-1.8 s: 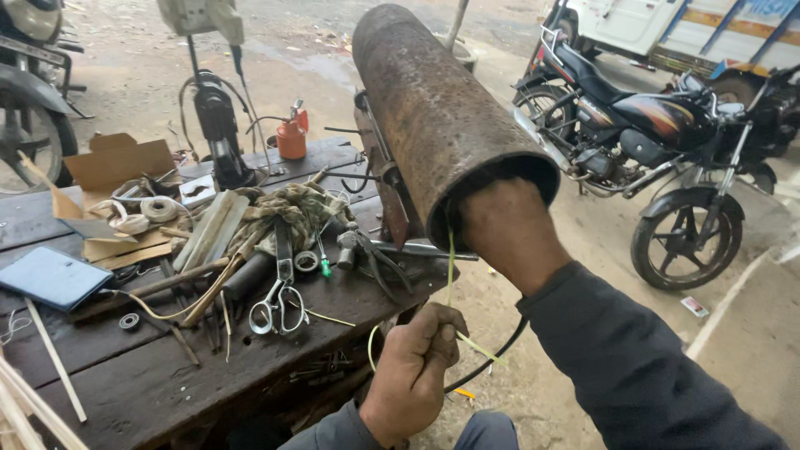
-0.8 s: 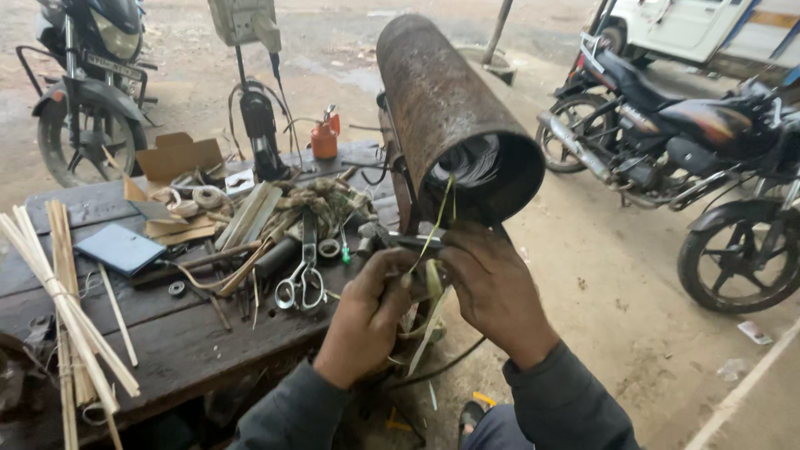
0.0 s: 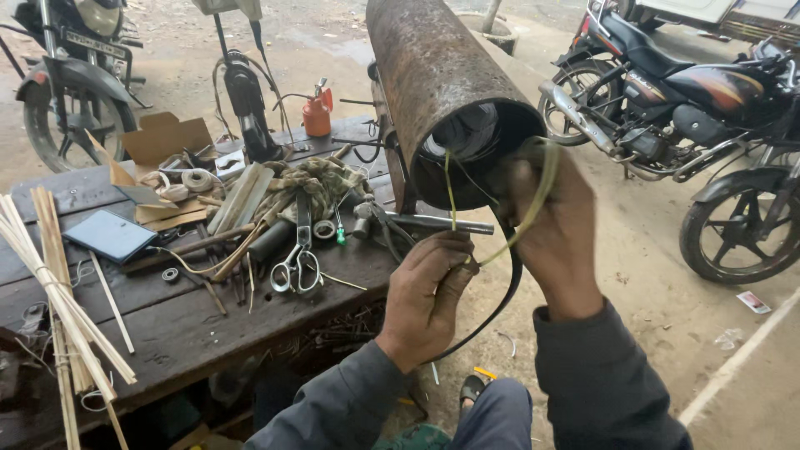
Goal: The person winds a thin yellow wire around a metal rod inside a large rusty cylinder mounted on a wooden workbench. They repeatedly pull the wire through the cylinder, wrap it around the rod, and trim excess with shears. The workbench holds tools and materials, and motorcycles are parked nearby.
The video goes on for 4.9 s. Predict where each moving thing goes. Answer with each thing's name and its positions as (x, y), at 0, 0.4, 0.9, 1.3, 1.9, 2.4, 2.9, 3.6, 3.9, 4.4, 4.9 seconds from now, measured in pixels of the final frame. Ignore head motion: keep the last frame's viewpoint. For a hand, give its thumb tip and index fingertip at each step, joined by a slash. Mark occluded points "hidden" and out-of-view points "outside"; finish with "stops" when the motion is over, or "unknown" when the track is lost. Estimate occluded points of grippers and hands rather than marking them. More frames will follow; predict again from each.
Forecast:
thin yellow wire: (494, 254) (490, 216) (452, 245) (431, 296) (484, 303) (465, 338) (461, 374) (481, 365) (471, 360) (459, 345) (456, 333)
flat black cable: (512, 281) (509, 299) (484, 310) (474, 228) (473, 218) (456, 225) (470, 239) (481, 237) (483, 240) (473, 233) (478, 242)
left hand: (470, 268)/(471, 259) (457, 252)/(454, 253) (550, 152)/(528, 147) (550, 141)/(528, 138) (491, 170)/(472, 165) (427, 136)/(424, 132) (431, 150)/(425, 149) (392, 181)/(370, 176) (425, 241)/(414, 239) (541, 170)/(497, 175) (543, 147)/(499, 155)
right hand: (519, 168)/(516, 169) (480, 184)/(485, 171) (465, 206)/(470, 207) (453, 257)/(451, 243) (500, 217)/(479, 236) (452, 245)/(440, 257) (459, 265)/(447, 281) (477, 278)/(466, 290) (484, 272)/(469, 288) (444, 260)/(435, 273) (444, 265)/(438, 279)

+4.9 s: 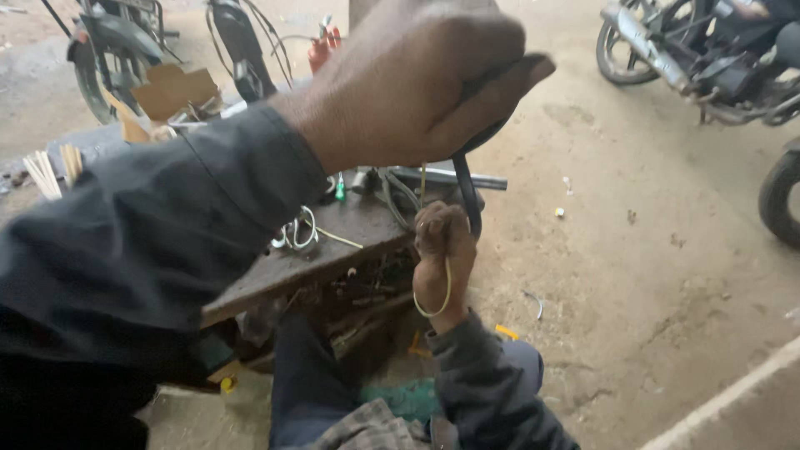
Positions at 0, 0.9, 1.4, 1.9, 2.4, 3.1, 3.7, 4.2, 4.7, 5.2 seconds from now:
thin yellow wire: (441, 297) (375, 275) (375, 228) (392, 231) (385, 144) (432, 150) (441, 170) (449, 168) (453, 202) (431, 196)
flat black cable: (469, 200) hidden hidden (463, 238) stops
left hand: (512, 81)/(465, 95) (382, 239)/(407, 216) (350, 210)/(364, 193) (392, 200)/(384, 201) (393, 206)/(390, 204) (371, 208)/(360, 205) (434, 275)/(467, 262) (423, 246)/(430, 253) (433, 260)/(443, 263) (437, 208)/(442, 196)
right hand: (432, 225)/(426, 239) (435, 233)/(412, 184) (383, 212)/(382, 187) (445, 181)/(437, 151) (436, 174)/(419, 149) (580, 100)/(600, 101) (490, 171)/(488, 141) (496, 165)/(482, 136) (495, 96)/(498, 65) (456, 119)/(460, 101)

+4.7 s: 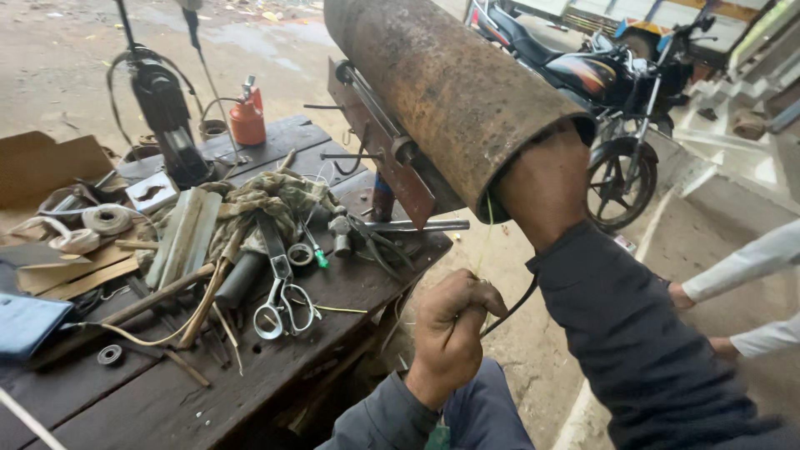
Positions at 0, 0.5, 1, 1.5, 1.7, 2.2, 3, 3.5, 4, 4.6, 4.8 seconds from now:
thin yellow wire: (484, 250) (464, 248) (446, 246) (472, 228) (481, 226) (494, 211) (499, 193) (490, 284) (492, 273) (484, 227) (495, 248)
left hand: (478, 306)/(496, 307) (471, 258)/(472, 247) (407, 227)/(422, 245) (460, 266)/(471, 255) (500, 274)/(493, 275) (540, 255)/(526, 257) (486, 270)/(492, 247) (479, 277)/(503, 254) (485, 267)/(495, 247) (493, 319)/(484, 277) (477, 262)/(476, 235)
right hand: (495, 157)/(497, 132) (483, 179)/(474, 163) (425, 186)/(428, 174) (476, 186)/(474, 180) (512, 221)/(493, 202) (525, 182)/(496, 173) (529, 233)/(535, 225) (509, 273)/(502, 223) (498, 289)/(458, 232) (486, 264)/(479, 243) (486, 249)/(495, 232)

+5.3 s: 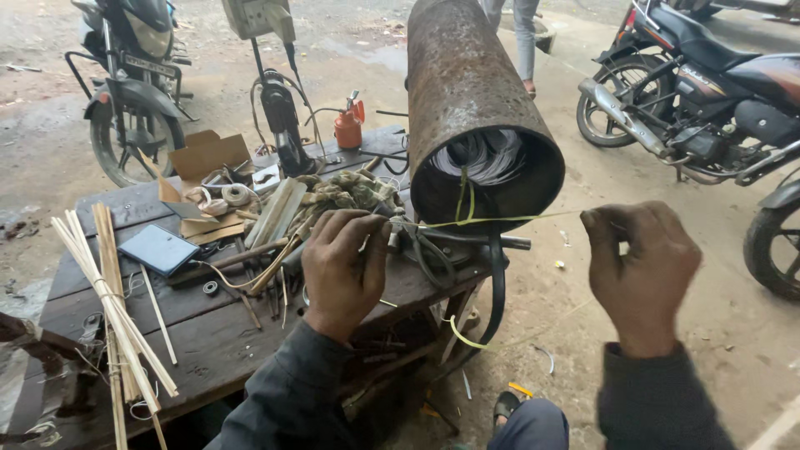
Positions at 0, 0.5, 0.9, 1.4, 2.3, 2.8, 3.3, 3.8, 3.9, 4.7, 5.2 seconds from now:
thin yellow wire: (469, 221) (483, 238) (478, 213) (485, 232) (511, 237) (427, 257) (427, 257) (427, 257) (427, 257) (427, 257) (420, 233)
large metal shears: (333, 263) (333, 263) (333, 263) (333, 263) (333, 263) (344, 254) (341, 295) (365, 373) (376, 382) (469, 406) (445, 364)
left hand: (382, 227)/(379, 223) (482, 300)/(481, 285) (507, 286)/(499, 275) (512, 290)/(505, 282) (477, 269)/(483, 268) (370, 248)/(337, 220) (350, 281)/(346, 247) (351, 399)/(391, 328) (364, 413)/(407, 344) (413, 311)/(374, 242) (412, 254)/(416, 259)
right hand: (584, 210)/(594, 215) (526, 255)/(515, 240) (540, 205)/(537, 191) (549, 174)/(561, 154) (528, 258)/(541, 234) outside/(332, 448) (417, 376)/(409, 362) (393, 410)/(370, 399) (397, 423)/(378, 403) (477, 448)/(412, 425) (505, 421)/(419, 402)

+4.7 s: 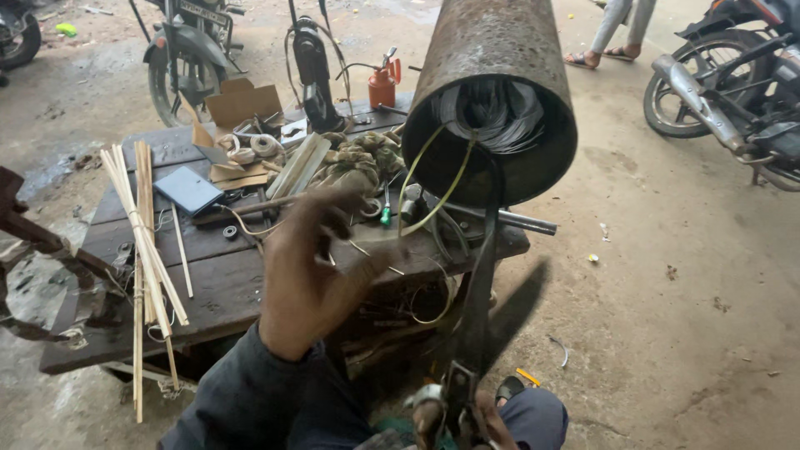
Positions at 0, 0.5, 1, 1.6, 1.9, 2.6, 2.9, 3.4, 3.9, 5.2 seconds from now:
thin yellow wire: (419, 222) (419, 197) (436, 136) (282, 219) (328, 165) (440, 32) (445, 30) (415, 19) hidden hidden
large metal shears: (460, 381) (438, 335) (444, 251) (393, 345) (371, 249) (313, 197) stops
large rusty metal cylinder: (494, 77) (494, 77) (494, 77) (494, 77) (494, 77) (494, 77) (494, 77) (494, 77) (487, 65) (520, 55)
flat black cable: (489, 244) (489, 244) (489, 244) (489, 244) (489, 244) (454, 279) (459, 278) (455, 251) (452, 225) (468, 290)
left hand: (406, 277)/(374, 202) (407, 217)/(413, 224) (412, 127)/(422, 153) (241, 131)/(265, 145) (329, 167)/(310, 152) (450, 158)/(472, 45) (452, 163)/(479, 48) (430, 162)/(441, 68) (429, 125)/(416, 59) (449, 133)/(450, 56)
right hand: (463, 422)/(404, 389) (491, 401)/(410, 369) (501, 304)/(417, 332) (391, 370)/(391, 375) (373, 268)/(385, 264) (451, 234)/(509, 168) (461, 233)/(508, 181) (430, 204)/(450, 127) (461, 238)/(476, 200) (559, 120)/(605, 89)

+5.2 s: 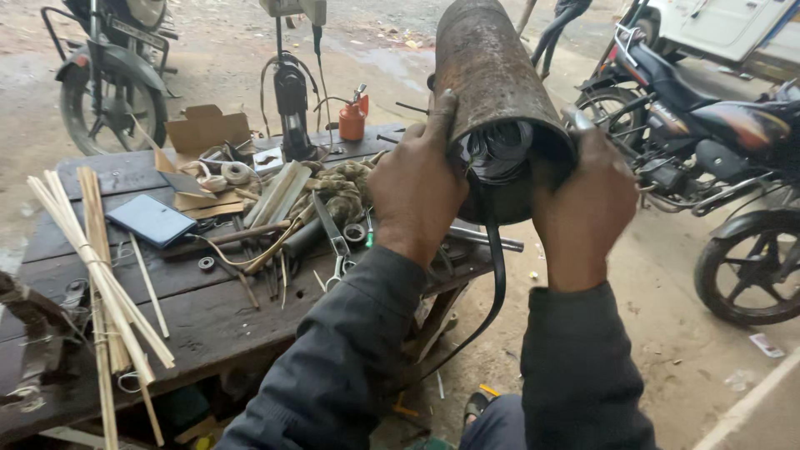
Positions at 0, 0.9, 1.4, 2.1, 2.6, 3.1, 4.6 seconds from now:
thin yellow wire: hidden hidden hidden (374, 339) (360, 317) (358, 342) (383, 304)
small green-handled screwdriver: (371, 233) (371, 233) (371, 233) (371, 233) (371, 233) (377, 235) (401, 309)
large rusty metal cylinder: (498, 100) (484, 103) (487, 110) (516, 155) stops
left hand: (447, 163)/(449, 97) (447, 166)/(418, 116) (428, 162)/(426, 111) (307, 279)/(325, 279) (298, 304)/(307, 287) (335, 307)/(349, 302) (377, 261)/(384, 267)
right hand: (538, 154)/(574, 130) (518, 199)/(557, 168) (535, 183)/(555, 126) (434, 344)/(429, 326) (381, 286)/(382, 276) (369, 246)/(380, 238) (394, 328)/(393, 301)

